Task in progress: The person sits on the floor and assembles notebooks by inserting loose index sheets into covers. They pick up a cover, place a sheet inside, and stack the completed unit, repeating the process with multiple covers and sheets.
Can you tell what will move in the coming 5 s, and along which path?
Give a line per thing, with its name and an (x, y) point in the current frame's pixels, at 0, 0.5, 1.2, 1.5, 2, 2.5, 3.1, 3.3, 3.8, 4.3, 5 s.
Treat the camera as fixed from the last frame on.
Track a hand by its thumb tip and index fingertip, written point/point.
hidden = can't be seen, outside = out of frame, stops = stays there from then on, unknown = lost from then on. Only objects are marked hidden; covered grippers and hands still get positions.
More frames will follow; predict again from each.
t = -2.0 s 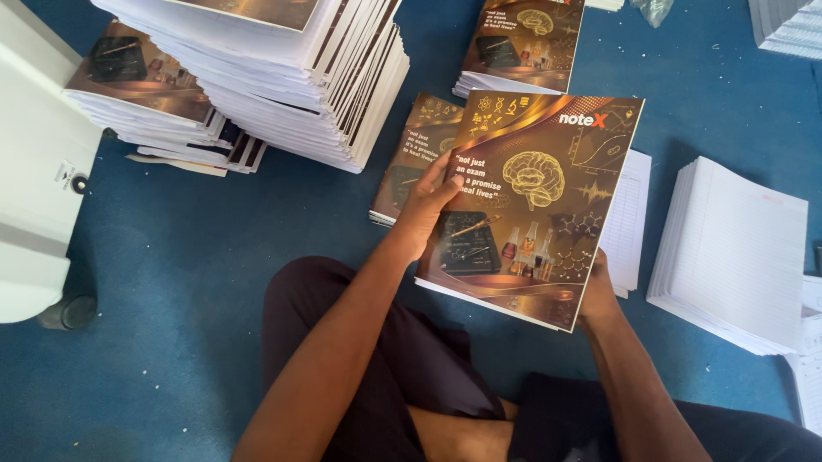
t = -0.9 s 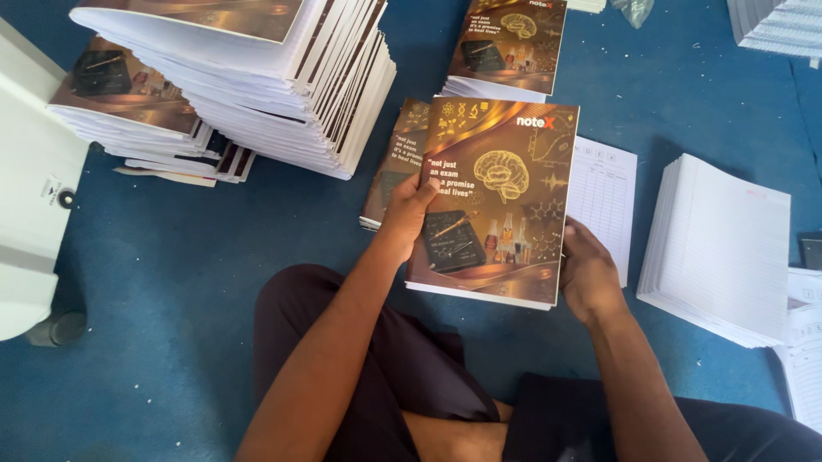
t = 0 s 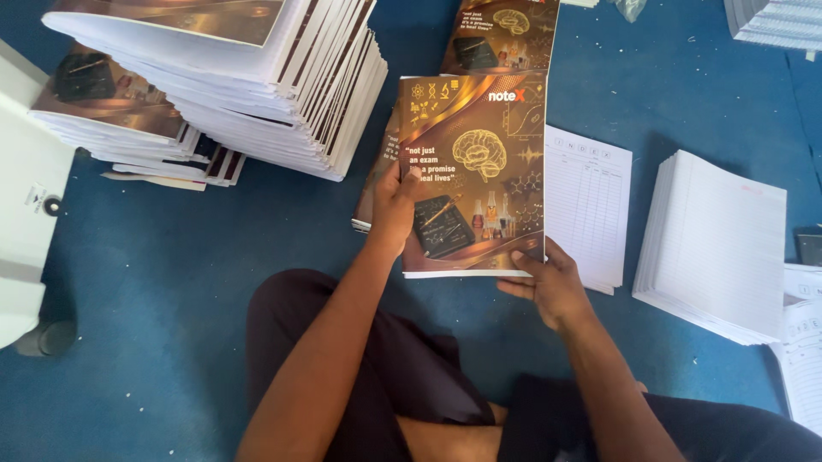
brown noteX notebook: (473, 175) (508, 130) outside outside (505, 16) (500, 25) (505, 17) stops
left hand: (419, 170)/(426, 157) (408, 146)/(414, 148) (429, 153)/(432, 159) (432, 151)/(435, 162) (441, 153)/(443, 165) (441, 154)/(442, 165) (431, 166)/(444, 170) (435, 168)/(446, 174) (463, 200)/(474, 193) (505, 258)/(522, 231) (505, 271)/(520, 245)
right hand: (518, 252)/(515, 235) (550, 215)/(550, 200) (561, 62)/(564, 58) (547, 55)/(545, 49) (538, 68)/(534, 66) (523, 82)/(543, 87) (555, 82)/(570, 85) (566, 106)/(570, 112) (590, 180)/(587, 179) (575, 251)/(618, 254) (563, 255)/(606, 264)

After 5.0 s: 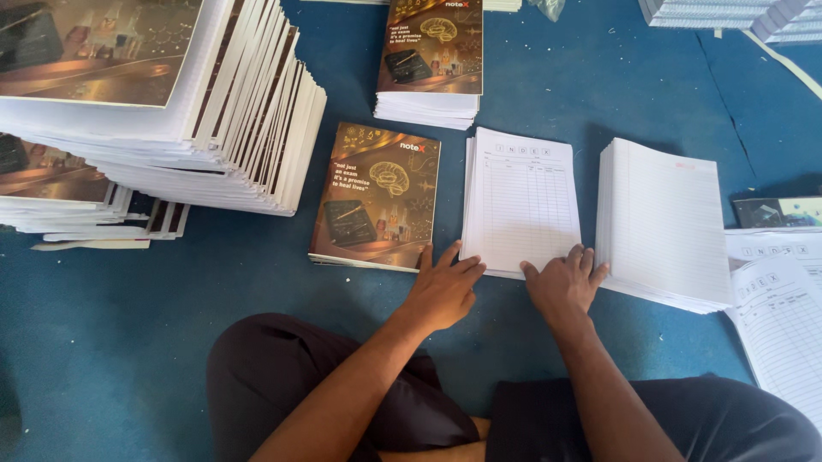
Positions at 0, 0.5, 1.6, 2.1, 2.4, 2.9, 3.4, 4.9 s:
folded white index sheet: (521, 204) (522, 204) (494, 201) (483, 199) (478, 207) (481, 206) stops
folded bundle of ruled pages: (668, 221) (668, 221) (668, 221) (668, 221) (668, 221) (668, 221) (670, 220) (628, 222)
left hand: (469, 292)/(480, 264) (468, 294)/(481, 266) (429, 232)/(432, 229) (397, 230)/(394, 225) (384, 240)/(381, 244) (394, 236)/(364, 231) (414, 242)/(404, 223) (592, 261)/(592, 255)
right hand: (524, 265)/(565, 267) (525, 267)/(574, 242) (505, 241)/(517, 211) (499, 273)/(502, 249) (500, 277)/(503, 253) (565, 250)/(576, 241) (610, 259)/(627, 242) (660, 253)/(692, 266)

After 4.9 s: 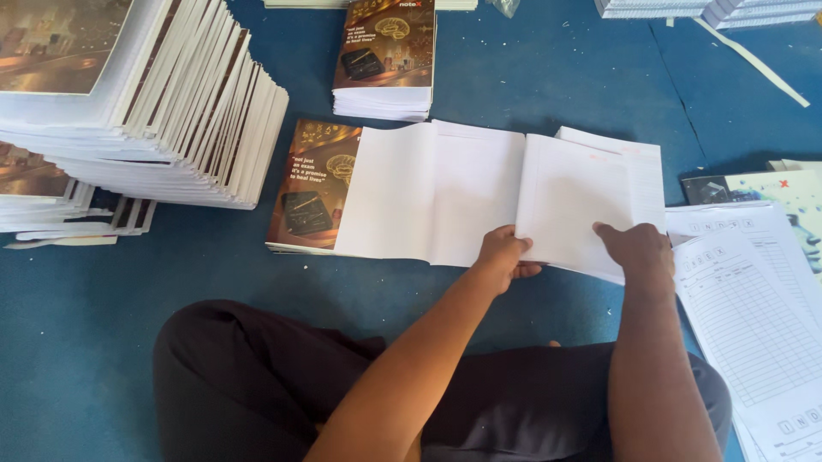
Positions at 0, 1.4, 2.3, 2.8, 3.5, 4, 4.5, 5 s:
folded white index sheet: (433, 193) (416, 194) (407, 186) (441, 188) (394, 208) (430, 198) (426, 197) (422, 200)
folded bundle of ruled pages: (577, 205) (487, 177) (475, 186) (488, 183) (439, 195) hidden hidden hidden
left hand: (529, 239)/(533, 235) (371, 243)/(332, 220) (370, 202)/(383, 197) (424, 247)/(415, 218) (403, 219)/(360, 175) (379, 206)/(356, 179) (375, 203)/(353, 178) (362, 197)/(372, 186)
right hand: (597, 230)/(630, 242) (516, 207)/(525, 193) (504, 214)/(515, 203) (499, 214)/(508, 207) (456, 228)/(469, 217) (460, 223)/(459, 220) stops

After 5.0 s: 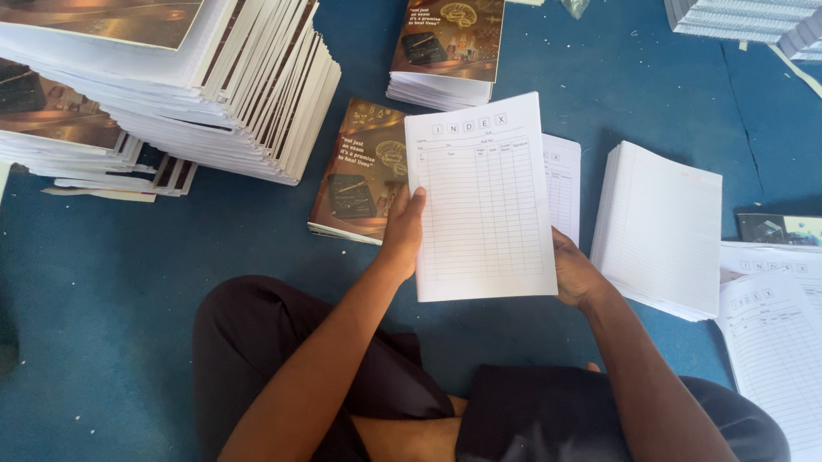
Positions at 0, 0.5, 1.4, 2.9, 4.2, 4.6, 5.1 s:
folded white index sheet: (480, 200) (479, 199) (491, 207) (521, 190) (527, 196) (507, 204) (481, 204)
brown noteX cover: (363, 171) (363, 171) (363, 171) (380, 173) (378, 168) (373, 168) (386, 171)
left hand: (423, 190)/(431, 180) (432, 196)/(440, 192) (451, 194)/(464, 190) (408, 236)/(402, 199) (379, 224)/(378, 223) (381, 212)/(372, 213) (415, 237)/(408, 211)
right hand: (522, 232)/(519, 223) (517, 243)/(516, 224) (564, 205)/(532, 222) (543, 229)/(547, 210) (546, 231)/(554, 214) (524, 237)/(531, 222) (475, 238)/(477, 226)

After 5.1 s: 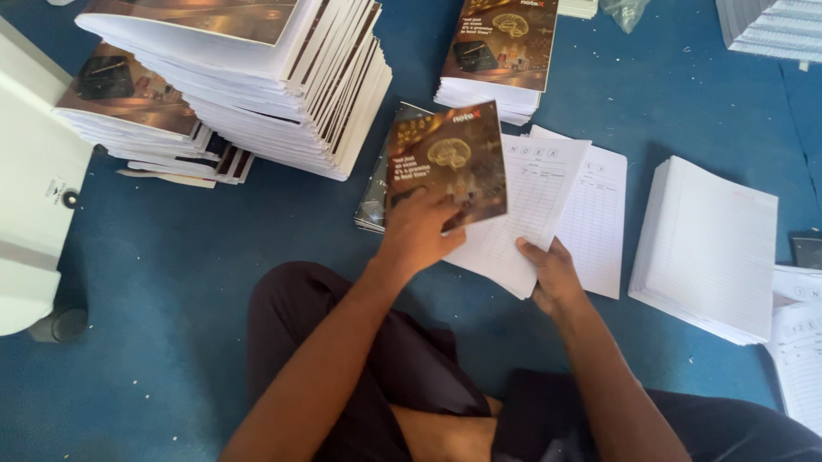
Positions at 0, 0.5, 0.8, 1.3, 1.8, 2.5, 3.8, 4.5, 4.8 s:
folded white index sheet: (527, 208) (540, 185) (561, 177) (574, 156) (584, 148) hidden hidden hidden hidden
brown noteX cover: (444, 169) (458, 182) (473, 176) (488, 181) (491, 170) (506, 183) (513, 187) (505, 190) (496, 184)
left hand: (465, 235)/(459, 209) (411, 181)/(385, 162) (415, 178)/(404, 157) (422, 174)/(417, 147) (418, 165)/(413, 135) (429, 173)/(429, 142) (438, 177)/(435, 143) (445, 180)/(453, 169) (444, 178)/(449, 163)
right hand: (519, 241)/(520, 230) (521, 246)/(518, 224) (526, 239)/(524, 221) (528, 241)/(525, 222) (528, 242)/(527, 216) (536, 243)/(534, 231) (540, 248)/(544, 234) (537, 249)/(548, 234) (536, 245)/(540, 217)

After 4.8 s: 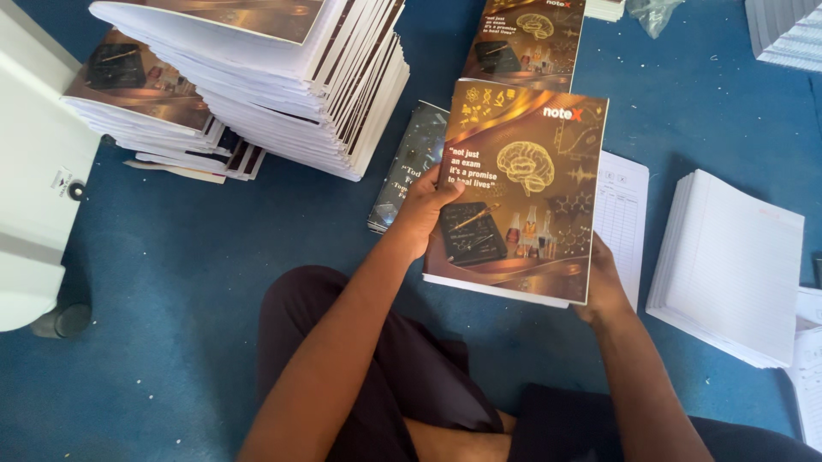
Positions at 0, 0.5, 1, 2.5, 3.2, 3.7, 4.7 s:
brown noteX cover: (518, 191) (500, 173) (495, 157) (539, 9) (528, 29) (527, 29) (533, 23)
left hand: (463, 183)/(469, 167) (445, 174)/(449, 155) (444, 161)/(446, 143) (443, 164)/(453, 169) (445, 167)/(457, 173) (445, 171)/(457, 177) (462, 190)/(471, 196)
right hand: (555, 255)/(558, 225) (575, 231)/(538, 234) (536, 246)/(531, 230) (566, 71)/(563, 69) (553, 86)/(552, 86) (555, 83)/(580, 95) (562, 226)/(584, 211)

